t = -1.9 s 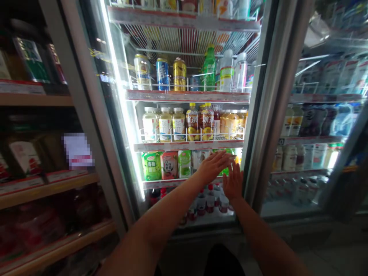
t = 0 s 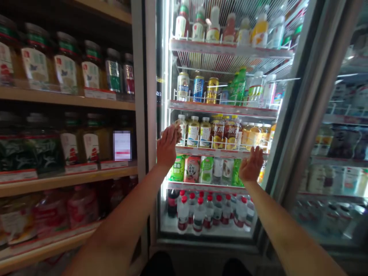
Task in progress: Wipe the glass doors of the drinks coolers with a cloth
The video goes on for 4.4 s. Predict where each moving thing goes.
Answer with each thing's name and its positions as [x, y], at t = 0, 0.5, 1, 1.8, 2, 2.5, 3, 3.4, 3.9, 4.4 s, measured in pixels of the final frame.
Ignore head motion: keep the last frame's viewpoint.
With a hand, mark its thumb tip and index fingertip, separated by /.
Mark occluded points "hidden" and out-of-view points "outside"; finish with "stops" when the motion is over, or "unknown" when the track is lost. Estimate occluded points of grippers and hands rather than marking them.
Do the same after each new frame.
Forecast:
small crumpled beige cloth: [174, 131] [176, 119] [193, 106] [244, 124] [253, 113] [260, 130] [236, 131] [233, 128] [270, 99] [256, 85]
left hand: [173, 142]/[178, 130] [176, 126]/[178, 114] [195, 113]/[197, 99] [238, 129]/[250, 121] [246, 123]/[257, 115] [251, 133]/[269, 118] [207, 136]/[215, 125] [197, 140]/[200, 127] stops
right hand: [245, 158]/[254, 147] [245, 157]/[252, 146] [248, 143]/[252, 131] [249, 143]/[252, 132] [249, 143]/[252, 132] [257, 135]/[262, 125] [241, 132]/[239, 120] [228, 134]/[228, 123] [268, 103]/[270, 94] [252, 88]/[258, 78]

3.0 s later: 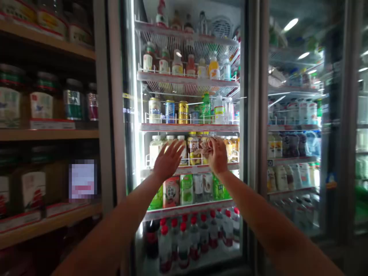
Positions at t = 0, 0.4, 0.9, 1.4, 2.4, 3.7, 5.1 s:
small crumpled beige cloth: [206, 148] [204, 146] [229, 118] [217, 108] [165, 114] [150, 110] [209, 117]
left hand: [181, 157]/[187, 145] [171, 161]/[173, 148] stops
right hand: [211, 149]/[207, 138] [200, 152]/[199, 141] [228, 122]/[229, 114] [214, 111]/[217, 102] [163, 121]/[156, 113] [150, 118]/[141, 112] [208, 121]/[205, 111]

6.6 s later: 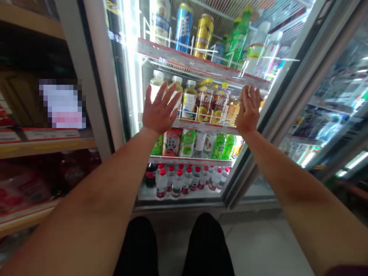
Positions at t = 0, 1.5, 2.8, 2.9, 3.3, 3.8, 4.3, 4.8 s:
small crumpled beige cloth: [247, 97] [157, 50] [161, 88] [169, 98] [195, 109] [220, 120] [245, 129] [246, 145]
left hand: [178, 111]/[182, 92] [177, 111]/[181, 99] [158, 128]/[161, 113] [159, 128]/[161, 112] [159, 128]/[161, 112] [159, 127]/[158, 112] stops
right hand: [243, 103]/[243, 88] [155, 62]/[140, 48] [161, 103]/[145, 98] [167, 108]/[153, 103] [193, 116]/[180, 111] [221, 125]/[211, 120] [243, 136]/[237, 128] [243, 152]/[241, 142]

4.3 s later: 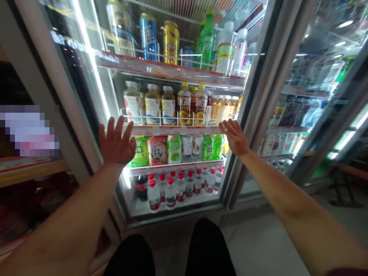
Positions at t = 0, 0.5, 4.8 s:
small crumpled beige cloth: [227, 127] [231, 143] [165, 164]
left hand: [136, 138]/[133, 123] [137, 139]/[133, 123] [195, 215]/[208, 205]
right hand: [226, 135]/[219, 128] [230, 151]/[225, 141] [171, 172]/[161, 168]

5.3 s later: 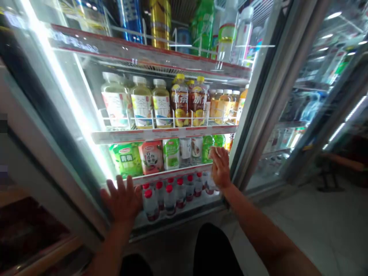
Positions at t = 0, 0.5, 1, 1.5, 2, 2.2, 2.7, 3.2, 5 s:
small crumpled beige cloth: [216, 154] [231, 155] [217, 167] [182, 176] [159, 186] [159, 170] [158, 171] [171, 181] [219, 144]
left hand: [140, 187]/[129, 177] [140, 187]/[129, 177] [142, 187]/[133, 177] [142, 187]/[136, 177] [142, 188]/[137, 177] [142, 188]/[136, 177] [141, 188]/[134, 177] stops
right hand: [213, 165]/[210, 154] [227, 163]/[232, 151] [212, 175]/[214, 164] [186, 183]/[174, 178] [163, 192]/[150, 190] [163, 182]/[150, 177] [159, 182]/[149, 178] [173, 189]/[164, 186] [211, 148]/[214, 133]

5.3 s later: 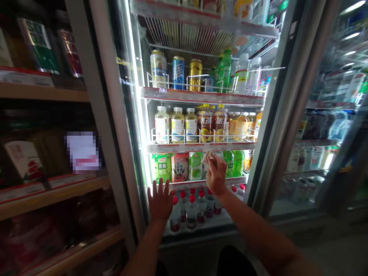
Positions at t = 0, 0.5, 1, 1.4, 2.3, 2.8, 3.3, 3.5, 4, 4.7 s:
small crumpled beige cloth: [209, 160] [182, 168] [175, 168] [150, 176] [190, 133] [235, 122] [252, 121] [251, 118] [235, 117] [196, 120]
left hand: [171, 189]/[169, 179] [175, 195]/[169, 183] [185, 178]/[180, 165] [165, 179]/[159, 167] [195, 145]/[201, 130] [231, 138]/[243, 129] [250, 133]/[259, 129] [248, 130]/[258, 124] [233, 128]/[245, 120] [195, 135]/[209, 126]
right hand: [211, 165]/[208, 154] [183, 179]/[178, 166] [199, 171]/[195, 156] [224, 163]/[224, 153] [224, 165]/[221, 155] [224, 165]/[222, 155] [224, 165]/[222, 155] [225, 165]/[223, 155] [243, 142]/[250, 129] [242, 144]/[248, 131]

